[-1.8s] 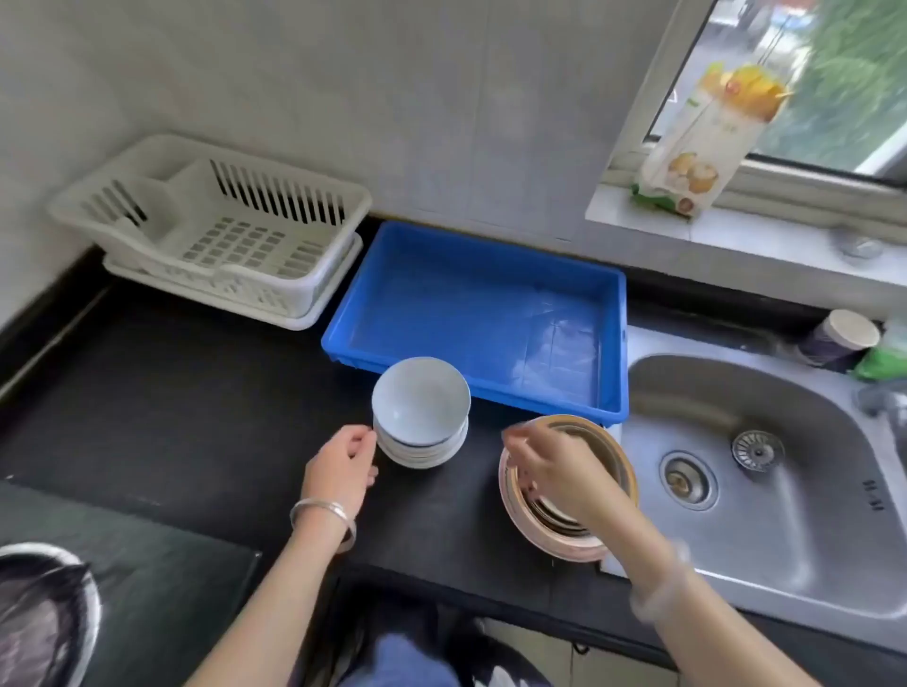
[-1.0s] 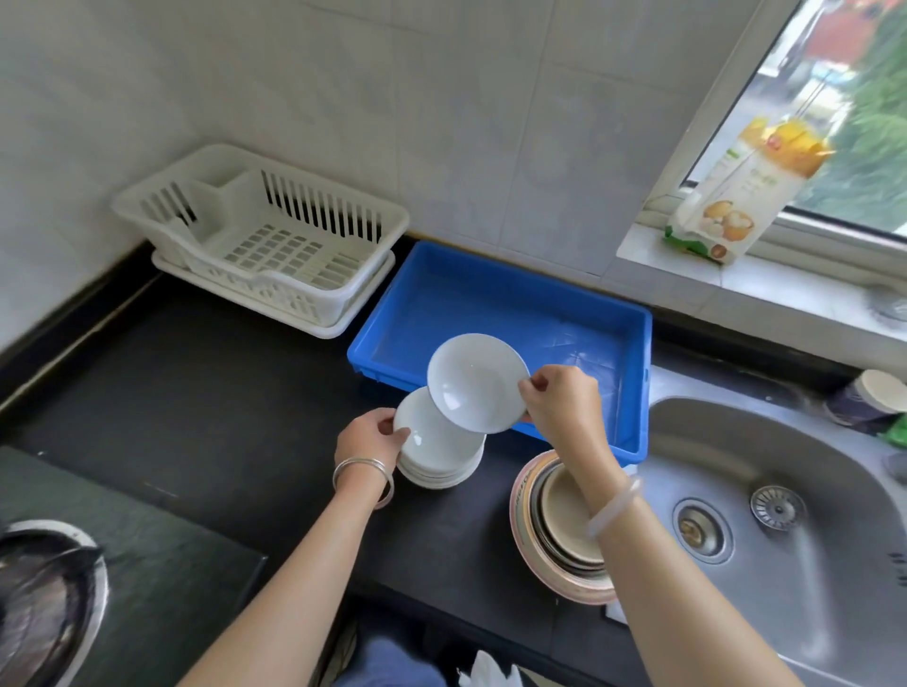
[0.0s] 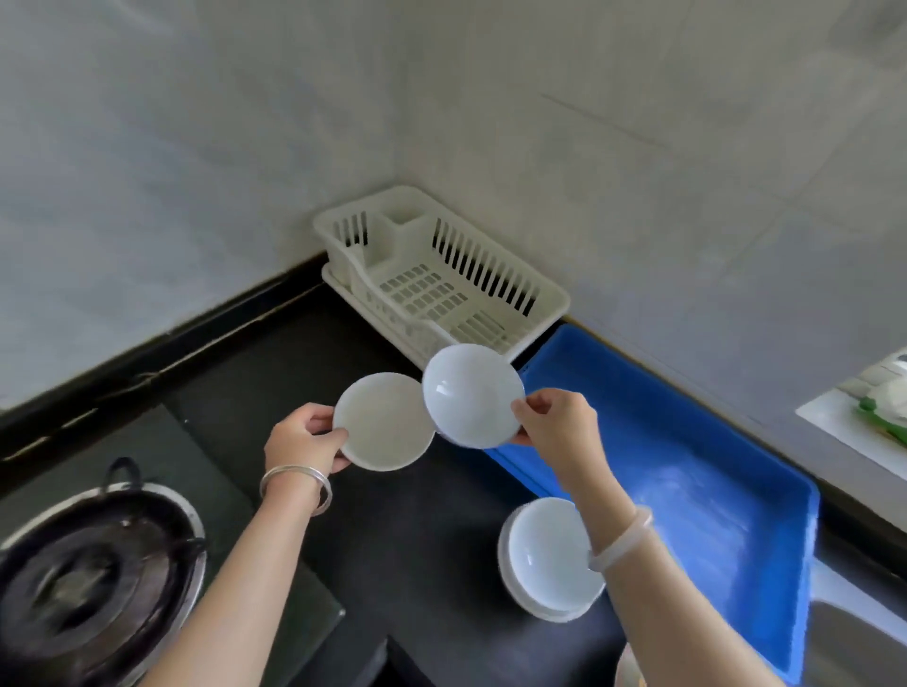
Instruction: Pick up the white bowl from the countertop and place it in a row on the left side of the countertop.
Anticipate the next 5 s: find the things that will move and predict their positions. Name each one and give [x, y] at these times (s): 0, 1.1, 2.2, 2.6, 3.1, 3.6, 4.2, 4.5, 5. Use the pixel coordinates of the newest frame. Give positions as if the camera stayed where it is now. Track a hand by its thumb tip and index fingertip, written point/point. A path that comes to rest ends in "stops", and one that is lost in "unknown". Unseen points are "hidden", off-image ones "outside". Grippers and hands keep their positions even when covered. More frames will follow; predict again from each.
small white bowl: [472, 395] [311, 313] [297, 300] stops
small white bowl: [384, 421] [237, 348] [234, 333] stops
small white bowl: [556, 554] [556, 554] [556, 554] [556, 554] [556, 554] [546, 546] [592, 537] [608, 549] [568, 471]
small white bowl: hidden hidden hidden hidden hidden hidden [539, 557] [551, 558] [477, 481]
left hand: [342, 433]/[344, 414] [214, 370]/[203, 360] [226, 354]/[210, 348] [224, 358]/[212, 355] [375, 418]/[379, 408] [511, 532]/[513, 508] [514, 531]/[507, 514] [507, 519]/[514, 517] [426, 469]/[433, 455]
right hand: [523, 404]/[516, 418] [344, 324]/[341, 321] [318, 309]/[327, 306] [323, 300]/[329, 308] [436, 371]/[423, 375] [590, 532]/[589, 533] [650, 529]/[646, 529] [665, 544]/[661, 543] [620, 477]/[612, 479]

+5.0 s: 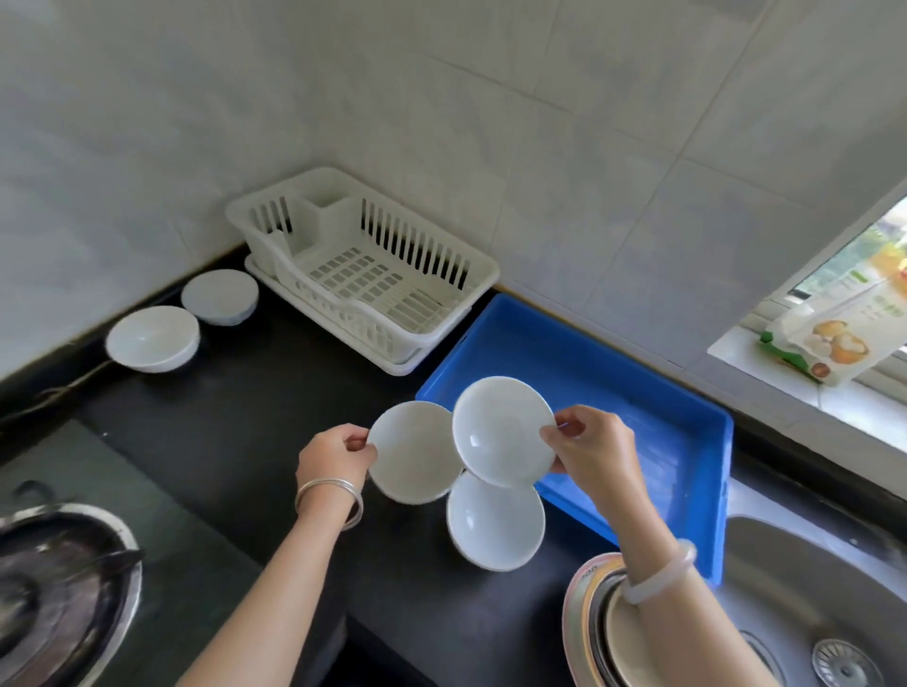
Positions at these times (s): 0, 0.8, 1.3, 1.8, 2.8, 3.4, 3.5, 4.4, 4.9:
small white bowl: [503, 431] [292, 350] [283, 350] [281, 348] [265, 332] stops
small white bowl: [415, 452] [224, 399] [215, 400] [211, 394] [208, 386] stops
shallow white bowl: [496, 520] [496, 520] [496, 520] [496, 520] [496, 520] [496, 520] [496, 520] [514, 498] [462, 439]
larger white bowl: hidden hidden hidden hidden hidden hidden hidden [477, 526] [387, 473]
left hand: [368, 448]/[374, 434] [177, 417]/[176, 406] [175, 419]/[166, 412] [199, 415]/[182, 408] [196, 410]/[182, 406] [387, 481]/[389, 466] [416, 495]/[415, 474] [454, 525]/[450, 500] [354, 492]/[347, 469]
right hand: [551, 429]/[544, 431] [335, 354]/[334, 351] [320, 354]/[324, 351] [315, 361]/[324, 353] [300, 335]/[306, 336] [464, 437]/[455, 429] [499, 470]/[494, 453] [564, 494]/[559, 487] [499, 442]/[495, 422]

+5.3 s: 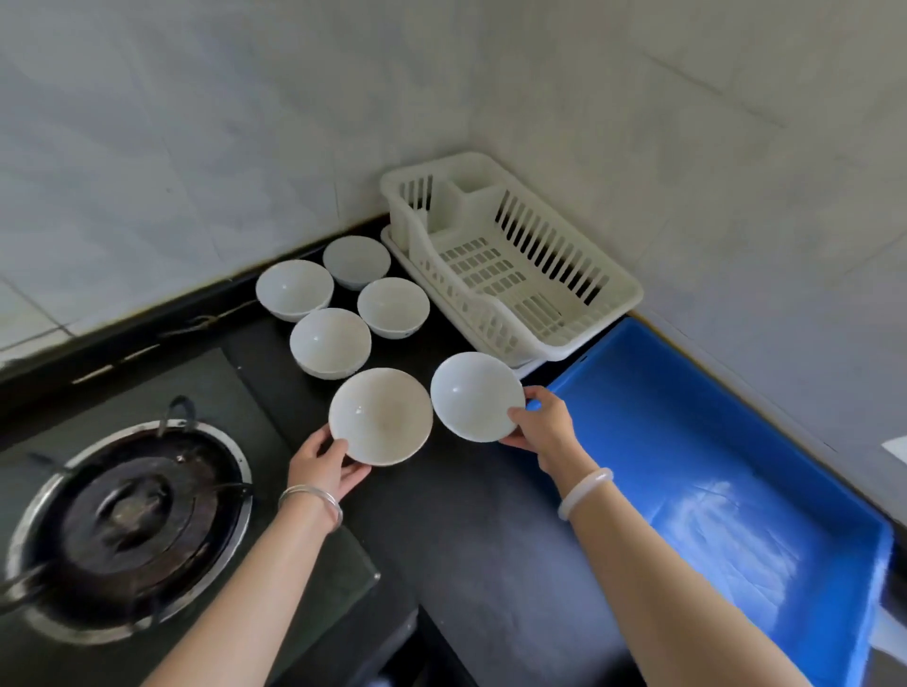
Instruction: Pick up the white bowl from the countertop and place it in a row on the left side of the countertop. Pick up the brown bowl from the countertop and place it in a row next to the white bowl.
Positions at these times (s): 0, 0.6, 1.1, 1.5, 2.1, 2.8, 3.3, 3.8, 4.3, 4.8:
shallow white bowl: [478, 397] [447, 372] [439, 360] stops
larger white bowl: [380, 416] [367, 404] stops
brown bowl: outside outside outside outside outside outside outside outside outside [798, 668]
brown bowl: hidden hidden hidden hidden hidden hidden hidden hidden outside [658, 600]
left hand: [349, 443]/[341, 422] [338, 432]/[328, 414] [340, 429]/[329, 415] [341, 429]/[332, 420] [463, 513]/[459, 497] outside/[721, 675] outside/[722, 686] outside outside [617, 587]/[623, 588]
right hand: [508, 411]/[513, 393] [473, 388]/[482, 376] [466, 376]/[471, 365] [467, 371]/[468, 362] [566, 464]/[549, 462] outside outside outside outside [821, 671]/[822, 656]

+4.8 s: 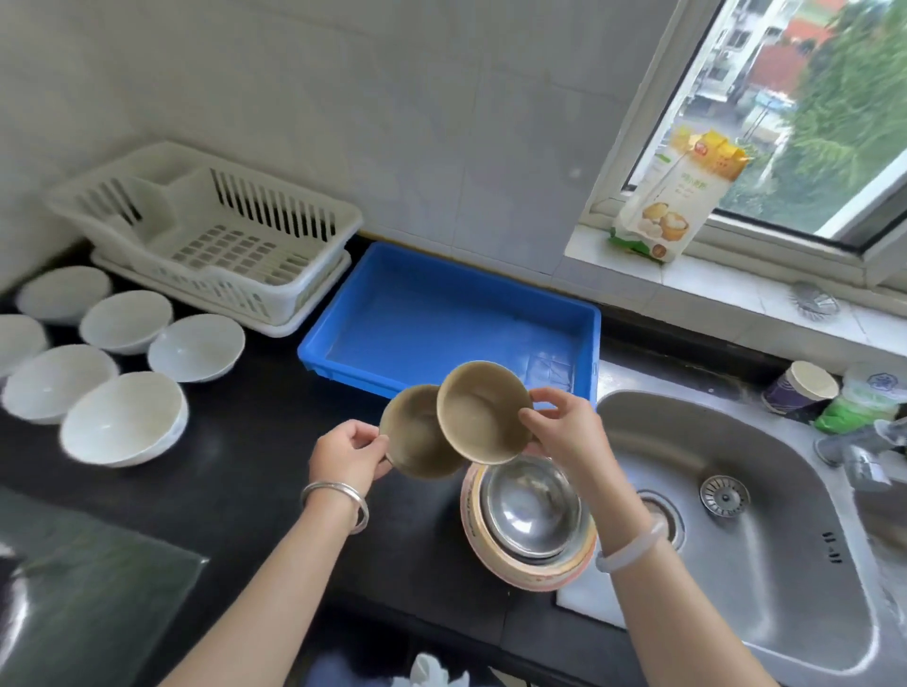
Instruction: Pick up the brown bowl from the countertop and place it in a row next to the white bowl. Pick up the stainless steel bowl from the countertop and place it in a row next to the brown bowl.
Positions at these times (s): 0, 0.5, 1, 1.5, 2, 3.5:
brown bowl: [485, 412] [303, 390] [263, 389] [256, 387] stops
brown bowl: [422, 432] [242, 459] [209, 457] stops
small stainless steel bowl: [531, 506] [531, 506] [531, 506] [531, 506] [531, 506] [570, 491]
left hand: [383, 439]/[385, 436] [203, 485]/[202, 484] [174, 489]/[169, 484] [167, 487]/[164, 484] [156, 481]/[157, 475] [498, 469]/[503, 468]
right hand: [521, 410]/[517, 400] [341, 391]/[338, 384] [305, 390]/[302, 383] [291, 388]/[298, 379] [322, 374]/[319, 386] [607, 492]/[609, 490]

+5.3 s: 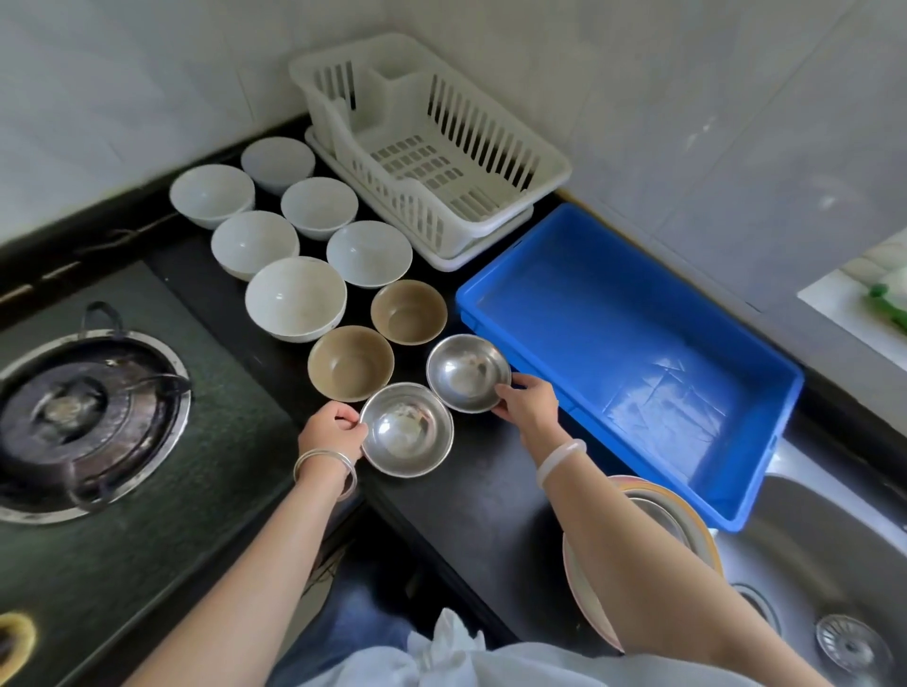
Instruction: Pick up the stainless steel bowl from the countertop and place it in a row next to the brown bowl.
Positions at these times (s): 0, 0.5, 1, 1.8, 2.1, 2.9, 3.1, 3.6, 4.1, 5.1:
small stainless steel bowl: [655, 531] [655, 531] [655, 531] [655, 531] [645, 561] [664, 567] [676, 565] [723, 580] [754, 574] [544, 429]
wide stainless steel bowl: hidden hidden hidden hidden hidden hidden [616, 576] [639, 570] [653, 560] [484, 509]
left hand: [363, 429]/[362, 422] [359, 428]/[361, 420] [356, 421]/[356, 407] [614, 533]/[608, 495] [611, 532]/[608, 498] [606, 531]/[604, 499] [609, 532]/[603, 498] [616, 527]/[617, 499] [634, 500]/[638, 500] [439, 483]/[442, 472]
right hand: [495, 385]/[502, 375] [490, 379]/[500, 371] [503, 382]/[507, 377] [701, 580]/[702, 572] [673, 568]/[697, 559] [723, 576]/[718, 569] [736, 572]/[729, 576] [779, 604]/[768, 609] [803, 600]/[803, 589] [593, 443]/[585, 444]

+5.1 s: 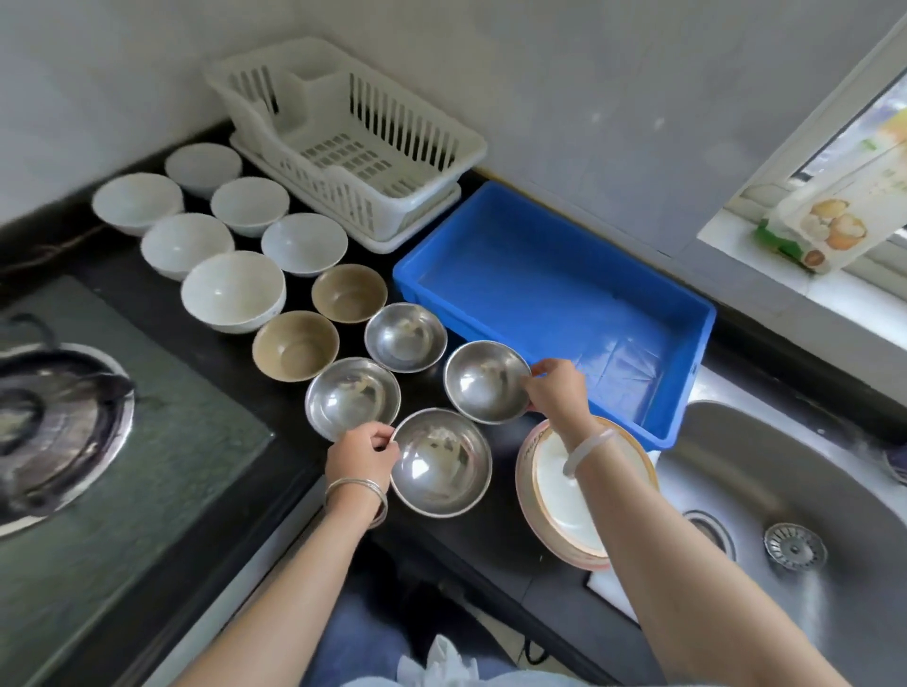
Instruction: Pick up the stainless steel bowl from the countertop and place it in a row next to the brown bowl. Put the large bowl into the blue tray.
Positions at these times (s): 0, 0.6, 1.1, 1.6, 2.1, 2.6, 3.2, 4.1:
wide stainless steel bowl: [439, 462] [436, 462] [434, 461] [419, 456] stops
large orange-rimmed bowl: [590, 489] [590, 489] [590, 489] [587, 482] [585, 484] [573, 478] [701, 568] [693, 633]
left hand: [391, 441]/[394, 432] [388, 438]/[390, 436] [383, 439]/[389, 422] [502, 426]/[500, 408] [538, 457]/[548, 433] [527, 429]/[541, 416] [667, 489]/[668, 481] [669, 556]/[671, 542]
right hand: [533, 387]/[526, 390] [517, 395]/[511, 399] [510, 382]/[504, 392] [639, 455]/[637, 445] [653, 501]/[647, 496] [629, 501]/[619, 504] [771, 636]/[751, 645] outside

